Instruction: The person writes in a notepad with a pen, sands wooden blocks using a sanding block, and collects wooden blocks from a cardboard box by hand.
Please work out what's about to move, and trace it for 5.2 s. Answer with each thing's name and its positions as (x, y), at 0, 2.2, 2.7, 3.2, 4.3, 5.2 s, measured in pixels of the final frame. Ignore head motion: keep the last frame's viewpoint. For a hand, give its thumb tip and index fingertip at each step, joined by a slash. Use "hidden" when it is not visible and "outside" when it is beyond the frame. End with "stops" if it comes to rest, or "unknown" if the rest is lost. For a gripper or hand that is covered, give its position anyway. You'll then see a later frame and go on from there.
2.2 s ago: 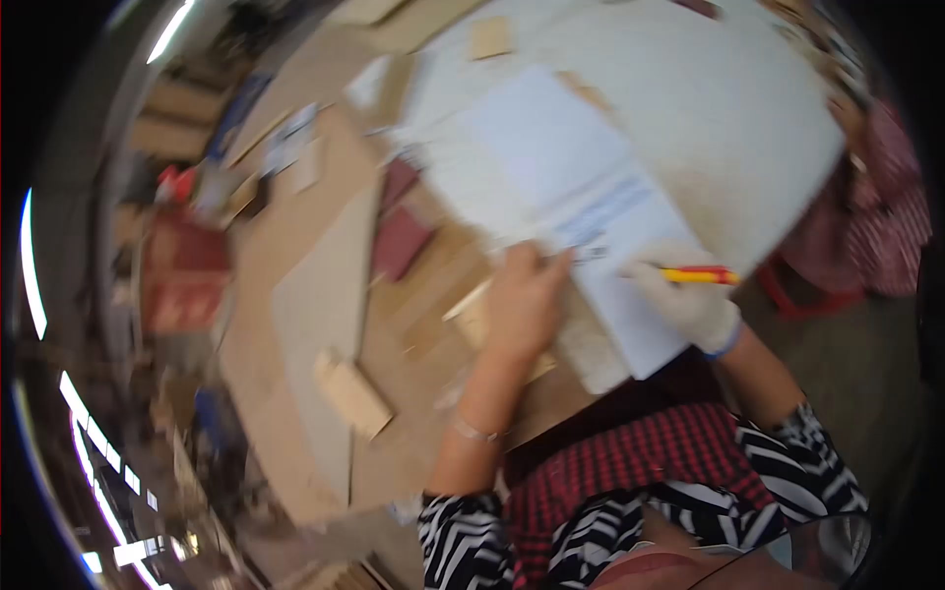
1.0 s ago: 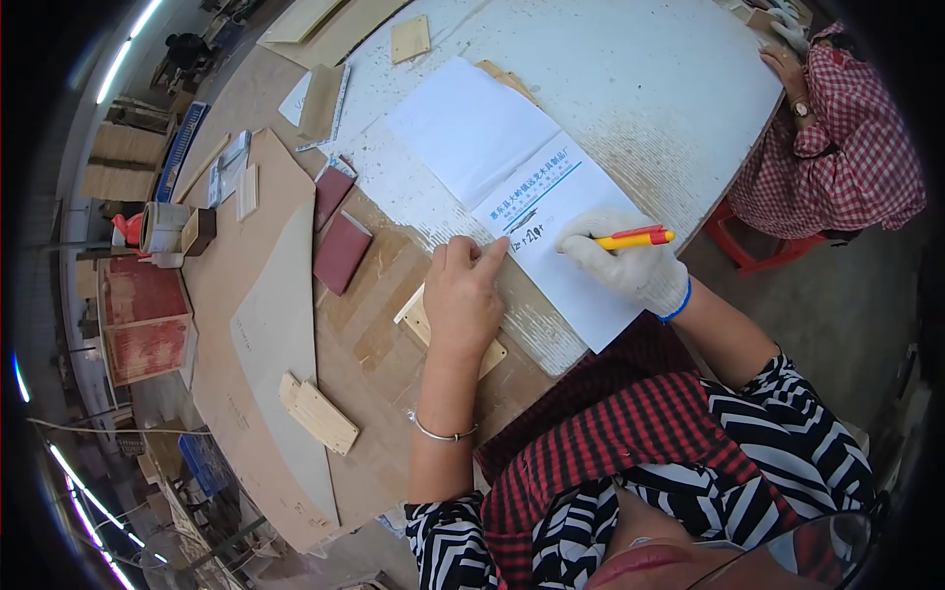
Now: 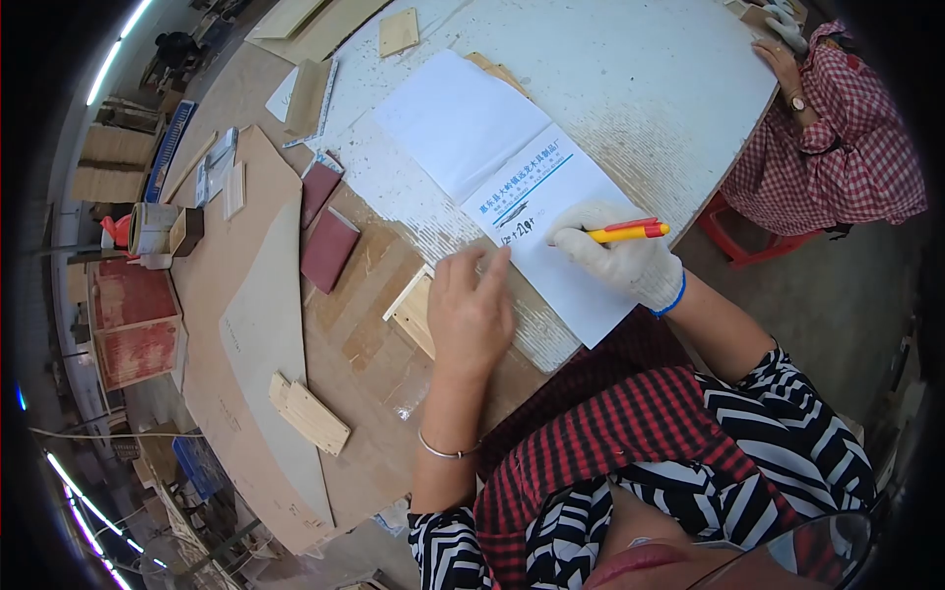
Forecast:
yellow and red pen: (619, 232) (617, 232) (617, 231) (612, 235) (590, 180) (597, 190)
white paper notepad: (524, 204) (524, 204) (524, 204) (524, 204) (534, 225) (538, 227)
right hand: (565, 238)/(556, 236) (564, 239)/(556, 238) (563, 240)/(557, 236) (561, 245)/(554, 224) (539, 194)/(531, 199) (547, 200)/(541, 203)

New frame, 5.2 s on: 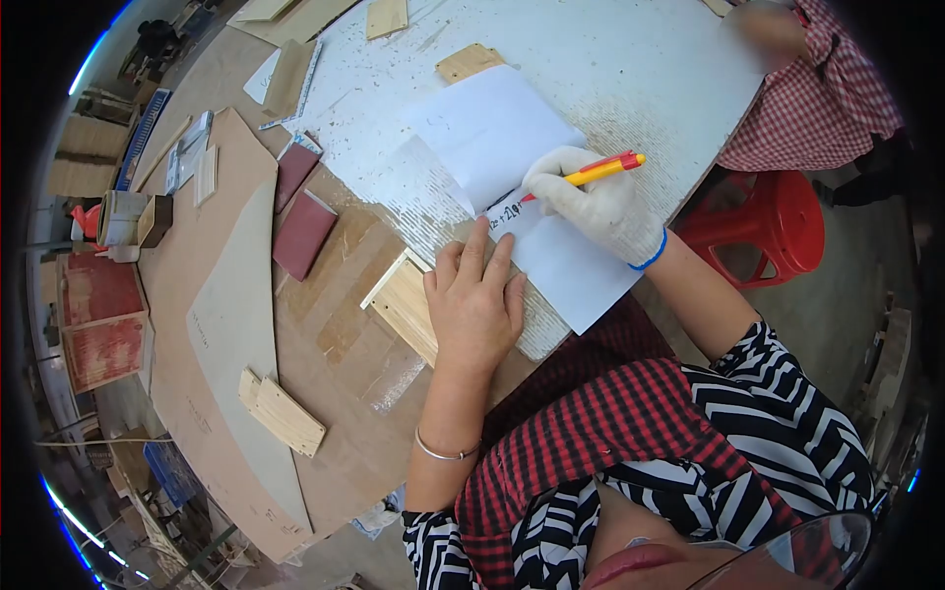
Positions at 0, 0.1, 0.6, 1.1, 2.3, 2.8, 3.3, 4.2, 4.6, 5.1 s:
yellow and red pen: (591, 173) (592, 167) (574, 104) (598, 155) (546, 191) (540, 190) (540, 188) (593, 157) stops
right hand: (540, 181)/(532, 184) (541, 175)/(533, 179) (525, 106)/(507, 116) (551, 169)/(542, 178) (502, 222)/(499, 213) (498, 212)/(495, 208) (497, 211)/(499, 207) (550, 173)/(542, 175) stops

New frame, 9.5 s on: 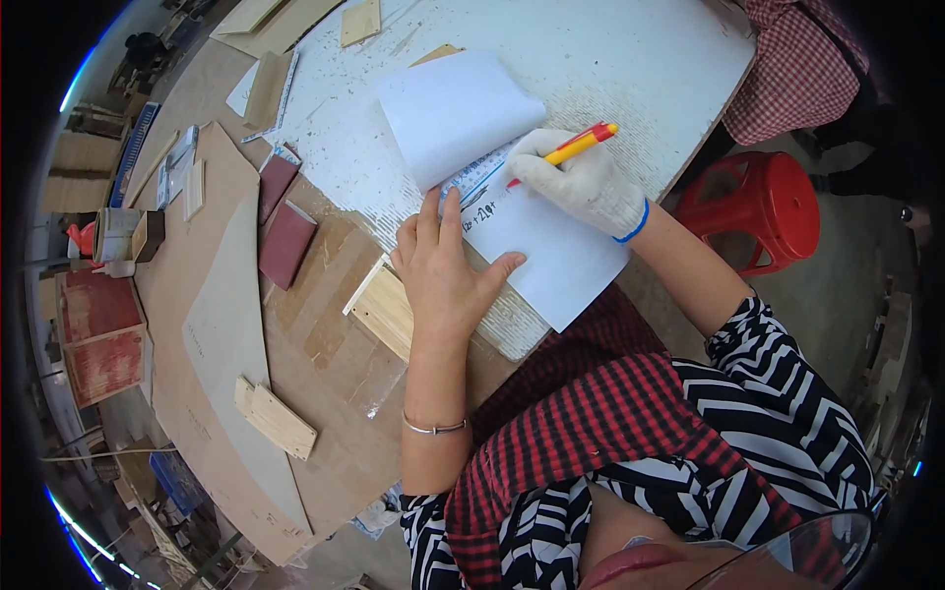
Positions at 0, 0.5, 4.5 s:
right hand: (520, 168)/(515, 174) (525, 158)/(518, 166) (528, 157)/(528, 161)

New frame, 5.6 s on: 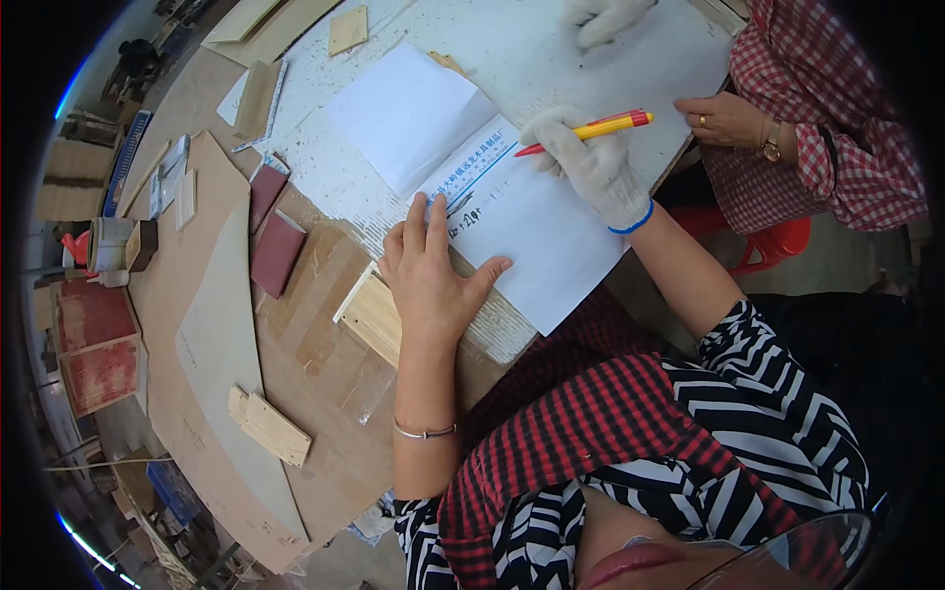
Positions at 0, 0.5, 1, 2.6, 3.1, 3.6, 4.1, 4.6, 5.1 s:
yellow and red pen: (591, 131) (521, 81) (505, 82) (505, 82) (505, 82) (505, 82) (515, 77) (496, 178) (454, 173)
white paper notepad: (484, 193) (484, 193) (484, 193) (484, 193) (484, 193) (484, 193) (484, 193) (481, 193) (478, 151)
left hand: (502, 263)/(439, 200) (483, 262)/(432, 208) (561, 394)/(499, 306) (487, 287)/(486, 265) (486, 286)/(485, 264) unknown
right hand: (540, 135)/(530, 143) (533, 96)/(541, 80) (554, 107)/(547, 84) (544, 124)/(536, 108) (544, 123)/(535, 108) (548, 122)/(533, 107) (563, 95)/(554, 74) (562, 173)/(541, 162) (544, 153)/(530, 147)

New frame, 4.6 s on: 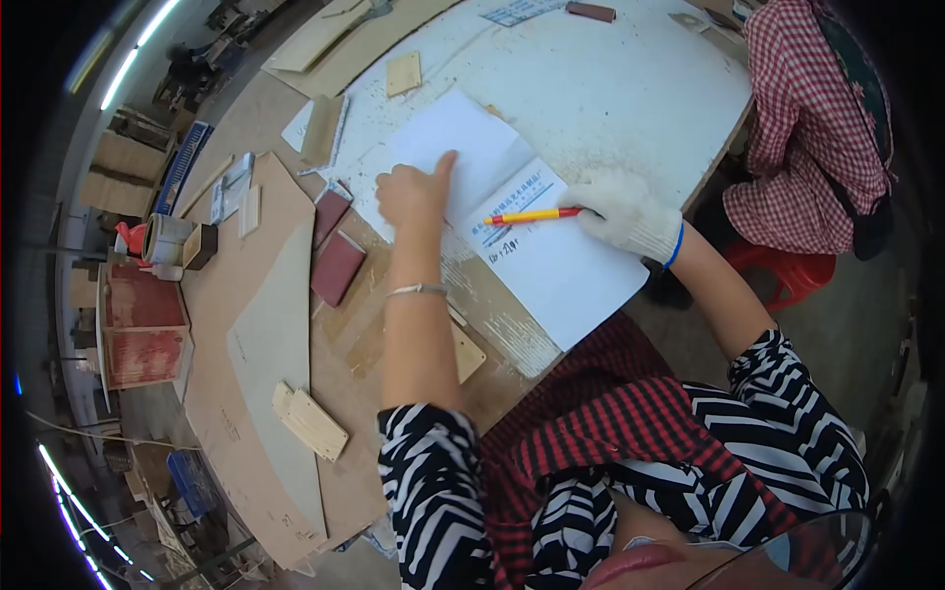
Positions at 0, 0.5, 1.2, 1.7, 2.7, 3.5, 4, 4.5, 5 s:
yellow and red pen: (532, 215) (496, 210) (555, 180) (526, 210) (399, 163) (378, 111) (369, 119) hidden hidden
white paper notepad: (520, 229) (516, 193) (562, 251) (571, 261) (438, 206) (399, 142) (401, 144) stops
folded brown sandpaper sheet: (323, 131) (323, 131) (323, 131) (323, 131) (323, 131) (323, 131) (316, 144) (362, 128) (380, 126)
small square wooden block: (403, 74) (403, 74) (403, 74) (403, 74) (403, 74) (398, 71) (404, 53) (404, 53) (428, 63)
left hand: (443, 169)/(407, 177) (452, 146)/(446, 153) (486, 211)/(467, 195) (519, 222)/(491, 208) (391, 180)/(383, 173) (369, 127)/(362, 121) (370, 127)/(358, 117) (311, 168)/(298, 153) (303, 290)/(285, 267)
right hand: (588, 212)/(571, 202) (574, 194)/(562, 188) (610, 180)/(594, 175) (563, 195)/(549, 188) (492, 120)/(498, 92) (413, 84)/(393, 66) (326, 116)/(310, 120) (373, 99)/(362, 89) (418, 55)/(426, 45)

